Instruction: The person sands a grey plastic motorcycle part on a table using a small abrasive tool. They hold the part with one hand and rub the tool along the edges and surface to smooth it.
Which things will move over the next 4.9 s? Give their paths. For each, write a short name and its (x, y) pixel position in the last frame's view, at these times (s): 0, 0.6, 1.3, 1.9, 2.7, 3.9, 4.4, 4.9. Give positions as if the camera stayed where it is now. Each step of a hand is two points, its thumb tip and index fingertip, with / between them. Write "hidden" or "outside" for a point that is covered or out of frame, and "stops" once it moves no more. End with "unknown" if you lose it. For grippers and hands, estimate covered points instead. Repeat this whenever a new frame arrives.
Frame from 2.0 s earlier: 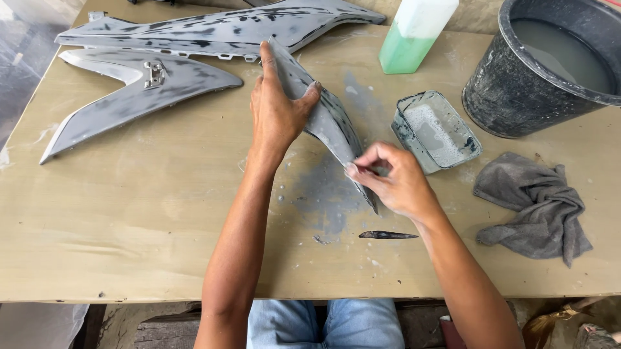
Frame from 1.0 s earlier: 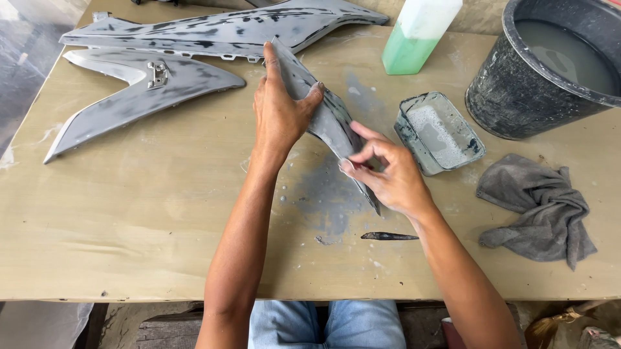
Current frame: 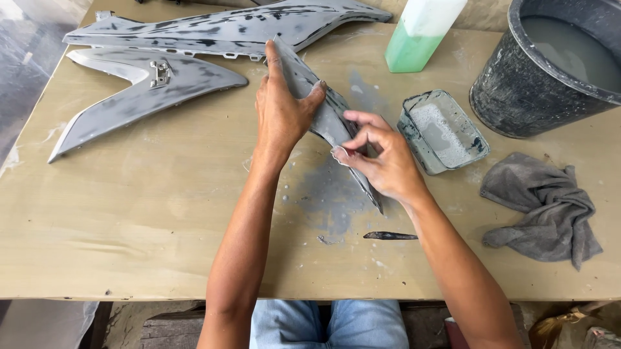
small folded piece of sandpaper: (343, 153) (347, 163) (371, 184) (367, 191) (356, 175) (345, 163) (361, 192) (352, 203)
left hand: (320, 87)/(265, 45) (317, 88)/(263, 46) (317, 88)/(262, 45) (318, 87)/(264, 44) (318, 87)/(262, 45) (317, 86)/(263, 45) (318, 88)/(265, 43) (329, 99)/(289, 44)
right hand: (337, 159)/(349, 157) (343, 170)/(357, 168) (365, 192)/(379, 192) (363, 199)/(375, 195) (351, 180)/(367, 177) (339, 165)/(354, 164) (354, 198)/(364, 193) (347, 211)/(358, 207)

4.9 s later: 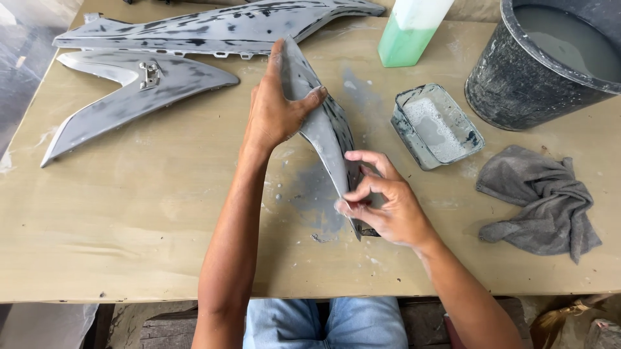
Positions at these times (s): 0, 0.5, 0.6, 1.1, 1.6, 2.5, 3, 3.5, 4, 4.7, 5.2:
small folded piece of sandpaper: (345, 204) (349, 196) (343, 185) (349, 193) (352, 194) (344, 173) (341, 163) (343, 164) (341, 163) (340, 166) (338, 159)
right hand: (341, 211)/(352, 208) (345, 202)/(357, 204) (336, 192)/(349, 191) (340, 199)/(352, 202) (344, 200)/(357, 206) (333, 180)/(347, 182) (331, 168)/(343, 171) (333, 168)/(343, 171) (330, 168)/(346, 171) (330, 172)/(345, 177) (328, 164)/(341, 166)

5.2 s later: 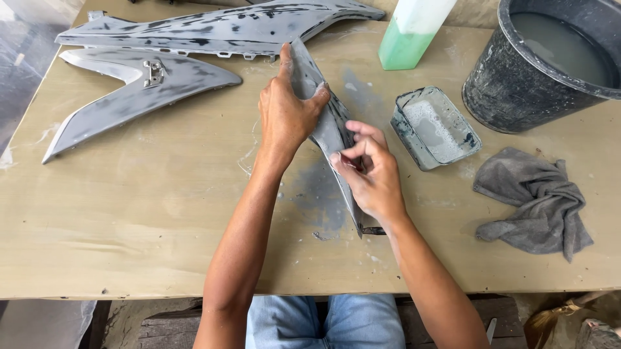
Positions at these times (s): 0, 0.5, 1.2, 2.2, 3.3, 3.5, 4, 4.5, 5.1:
small folded piece of sandpaper: (341, 158) (351, 175) (339, 152) (355, 210) (338, 146) (358, 187) (353, 155) (332, 132) (333, 135)
left hand: (321, 92)/(280, 50) (321, 89)/(279, 48) (322, 90)/(280, 50) (321, 90)/(281, 48) (323, 90)/(282, 50) (323, 87)/(283, 47) (302, 78)/(293, 49) (300, 75)/(290, 52) (311, 78)/(287, 50)
right hand: (331, 163)/(344, 164) (344, 180)/(358, 184) (331, 156)/(344, 157) (349, 216)/(366, 221) (327, 152)/(342, 153) (350, 192)/(360, 194) (345, 160)/(361, 166) (324, 138)/(340, 137) (327, 140)/(340, 138)

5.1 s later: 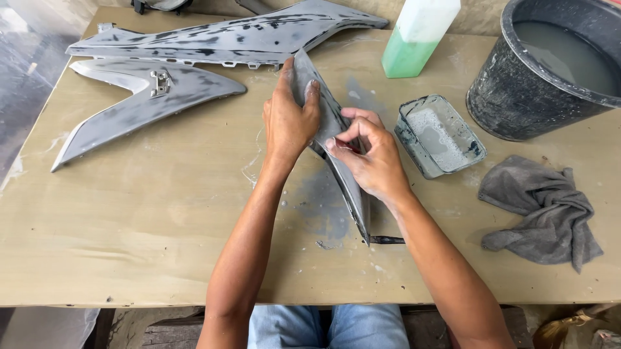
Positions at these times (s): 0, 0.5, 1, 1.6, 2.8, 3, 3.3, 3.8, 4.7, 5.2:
small folded piece of sandpaper: (335, 144) (335, 148) (336, 147) (349, 169) (338, 146) (342, 156) (342, 155) (350, 176) (340, 147) (337, 147)
left hand: (312, 89)/(288, 61) (326, 90)/(301, 61) (324, 91)/(304, 63) (325, 97)/(309, 61) (320, 92)/(310, 56) stops
right hand: (328, 149)/(342, 148) (328, 151)/(340, 149) (328, 153)/(341, 149) (340, 175)/(347, 169) (330, 153)/(343, 148) (333, 163)/(345, 158) (332, 160)/(346, 155) (340, 180)/(352, 175) (330, 150)/(345, 151) (330, 148)/(341, 146)

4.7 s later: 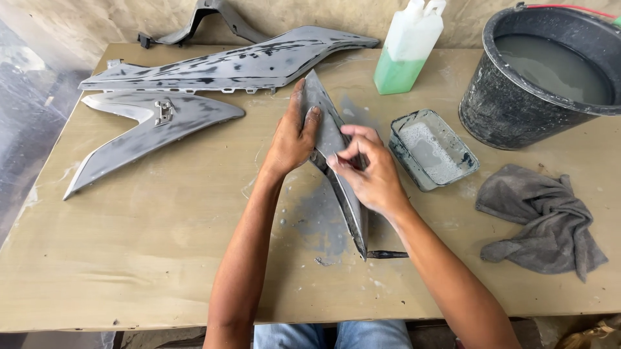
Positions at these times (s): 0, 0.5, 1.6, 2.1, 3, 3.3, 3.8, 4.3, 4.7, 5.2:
small folded piece of sandpaper: (337, 160) (334, 160) (348, 175) (355, 195) (337, 156) (352, 193) (359, 196) (351, 183) (335, 151) (335, 156)
right hand: (328, 164)/(342, 164) (327, 162)/(338, 159) (340, 177)/(353, 176) (345, 200)/(358, 200) (333, 160)/(344, 161) (342, 197)/(357, 197) (349, 200)/(362, 201) (340, 185)/(354, 183) (329, 156)/(341, 154) (329, 159)/(343, 159)

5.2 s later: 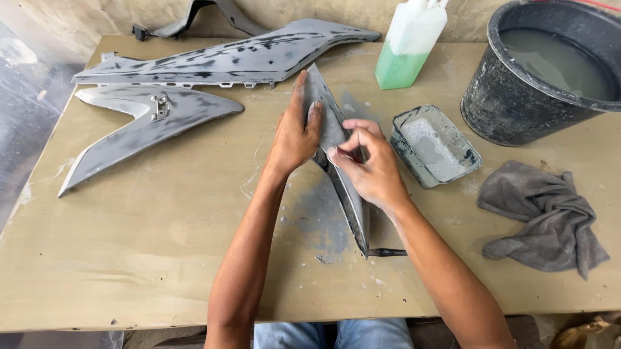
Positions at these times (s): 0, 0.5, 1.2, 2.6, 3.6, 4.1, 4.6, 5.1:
small folded piece of sandpaper: (336, 153) (347, 174) (346, 151) (350, 164) (356, 192) (343, 153) (360, 194) (341, 141)
right hand: (329, 156)/(344, 156) (339, 179)/(354, 177) (338, 153)/(348, 156) (341, 168)/(354, 168) (350, 198)/(365, 202) (336, 157)/(353, 160) (350, 196)/(361, 197) (334, 141)/(344, 143)

